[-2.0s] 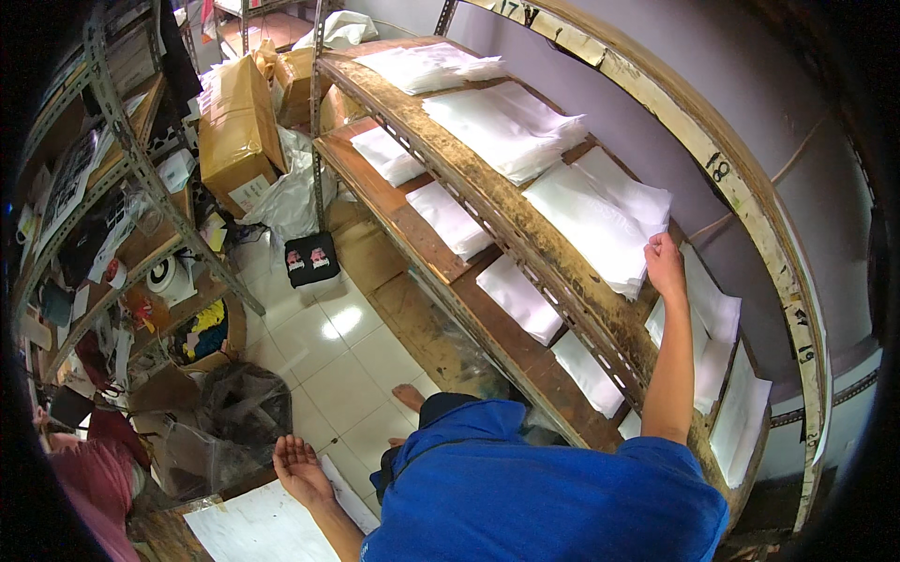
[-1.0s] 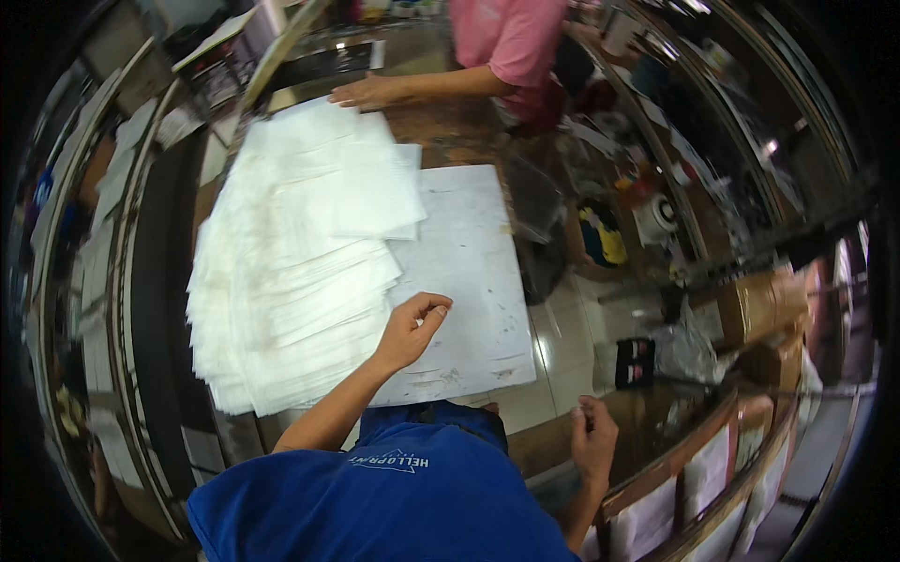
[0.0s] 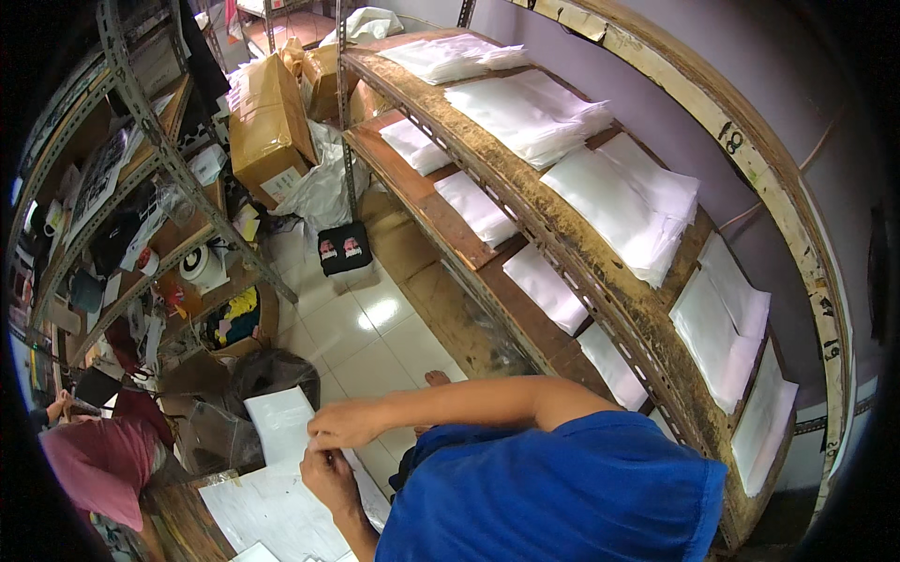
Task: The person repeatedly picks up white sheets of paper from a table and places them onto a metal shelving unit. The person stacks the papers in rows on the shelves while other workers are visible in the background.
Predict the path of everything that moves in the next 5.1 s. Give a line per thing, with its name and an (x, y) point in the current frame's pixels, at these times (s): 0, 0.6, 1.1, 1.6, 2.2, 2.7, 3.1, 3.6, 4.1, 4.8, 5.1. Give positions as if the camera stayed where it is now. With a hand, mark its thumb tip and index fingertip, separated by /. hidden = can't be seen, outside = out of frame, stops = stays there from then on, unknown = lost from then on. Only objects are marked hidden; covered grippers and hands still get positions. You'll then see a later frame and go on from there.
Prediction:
white translucent printed sheet: (283, 423) (452, 126) (554, 110) (555, 108) hidden hidden hidden hidden hidden hidden hidden
white translucent printed sheet: hidden hidden hidden hidden outside outside outside (252, 550) (272, 488) (282, 438) (278, 366)
left hand: (330, 446)/(325, 443) (503, 291)/(502, 280) (562, 215)/(557, 209) (566, 216)/(558, 209) (326, 393)/(324, 397) (323, 491)/(318, 494) (291, 549)/(283, 557) (297, 533)/(296, 535) (327, 441)/(324, 447) (338, 405)/(334, 408) (317, 424)/(312, 423)
right hand: (316, 448)/(318, 437) (499, 86)/(496, 78) (624, 140)/(623, 143) (601, 99)/(603, 96) (318, 157)/(310, 155) (263, 360)/(262, 364) (288, 337)/(290, 338) (309, 379)/(311, 380) (315, 433)/(301, 435) (321, 395)/(322, 395) (294, 332)/(288, 333)

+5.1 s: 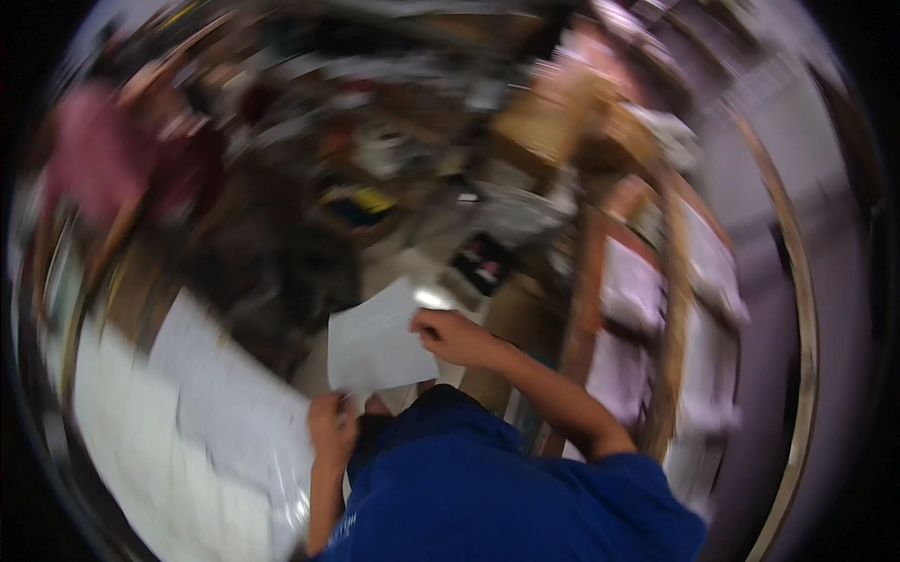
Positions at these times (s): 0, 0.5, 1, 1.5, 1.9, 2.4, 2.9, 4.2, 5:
white translucent printed sheet: (380, 341) (693, 293) (716, 366) (722, 354) stops
white translucent printed sheet: hidden hidden hidden hidden hidden (149, 414) (167, 400) (343, 348) (602, 198)
left hand: (349, 403)/(345, 397) (311, 394)/(304, 388) (308, 393)/(302, 387) (313, 397)/(311, 392) (323, 403)/(319, 396) (165, 421)/(154, 414) (205, 425)/(207, 427) (285, 367)/(301, 340) (364, 315)/(379, 312)
right hand: (423, 336)/(417, 328) (727, 321)/(731, 312) (714, 419)/(714, 416) (728, 407)/(730, 406) (585, 288)/(580, 280) (404, 356)/(402, 350) (350, 422)/(338, 400) (424, 313)/(418, 312) (648, 178)/(646, 170)

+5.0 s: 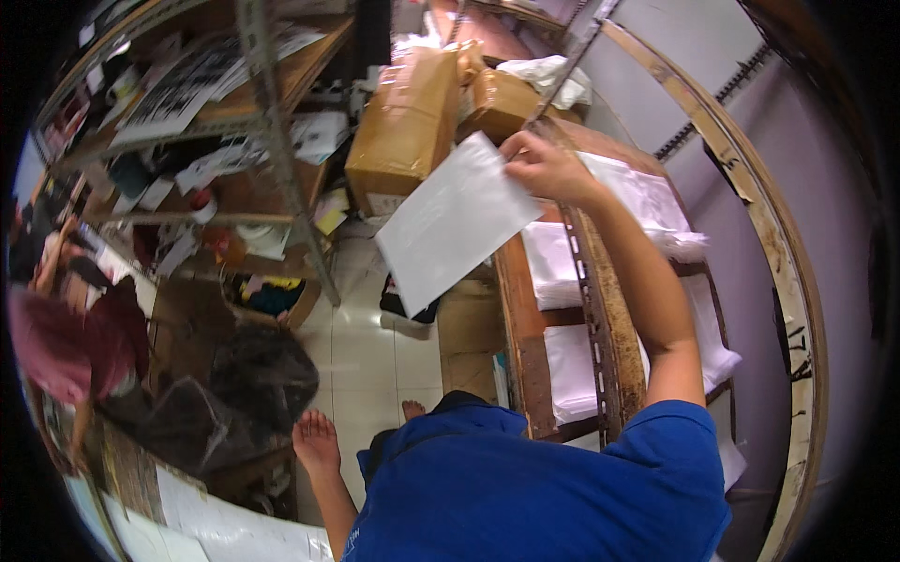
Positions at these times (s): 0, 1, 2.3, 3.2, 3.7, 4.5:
white translucent printed sheet: (457, 222) (658, 220) hidden hidden hidden hidden
white translucent printed sheet: hidden hidden outside outside (198, 551) (247, 474)
left hand: (295, 423)/(306, 415) (319, 401)/(329, 398) (260, 528)/(263, 518) outside (245, 536)/(245, 537) (239, 479)/(236, 451)
right hand: (509, 168)/(505, 157) (698, 249)/(695, 251) (371, 361)/(377, 364) (395, 394)/(399, 391) (296, 474)/(274, 457) (315, 423)/(309, 423)

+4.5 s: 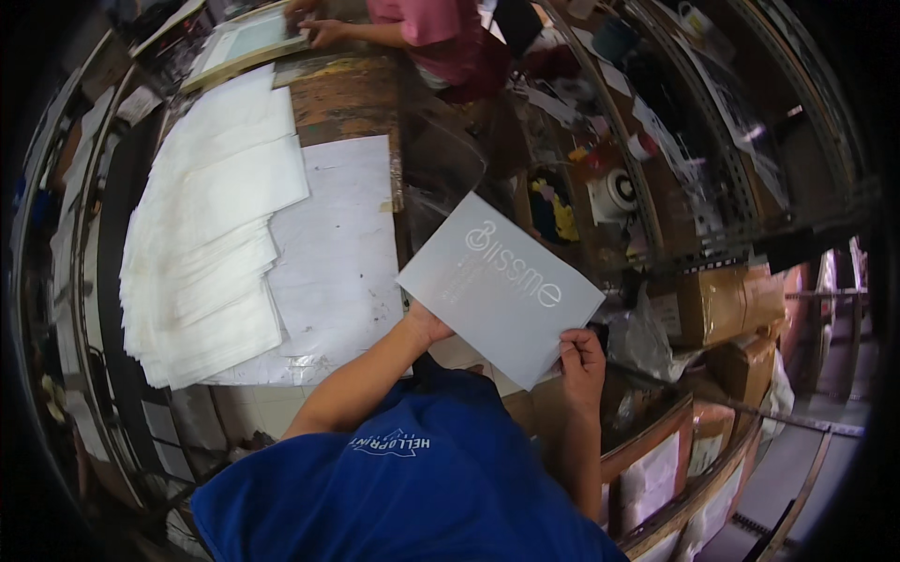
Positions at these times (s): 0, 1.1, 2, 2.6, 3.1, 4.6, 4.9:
white translucent printed sheet: (502, 288) (615, 337) (714, 506) hidden hidden hidden hidden
white translucent printed sheet: hidden hidden hidden (262, 173) (257, 180) (674, 465) (657, 512)
left hand: (451, 258)/(486, 253) (492, 248)/(516, 258) (479, 251)/(492, 259) (421, 249)/(436, 253) (255, 194)/(254, 190) (455, 372)/(453, 367) (458, 374)/(454, 371)
right hand: (564, 344)/(563, 338) (641, 376)/(648, 360) (702, 531)/(702, 533) (731, 482)/(735, 484) (724, 360)/(727, 351) (662, 500)/(661, 501) (636, 535)/(633, 535)

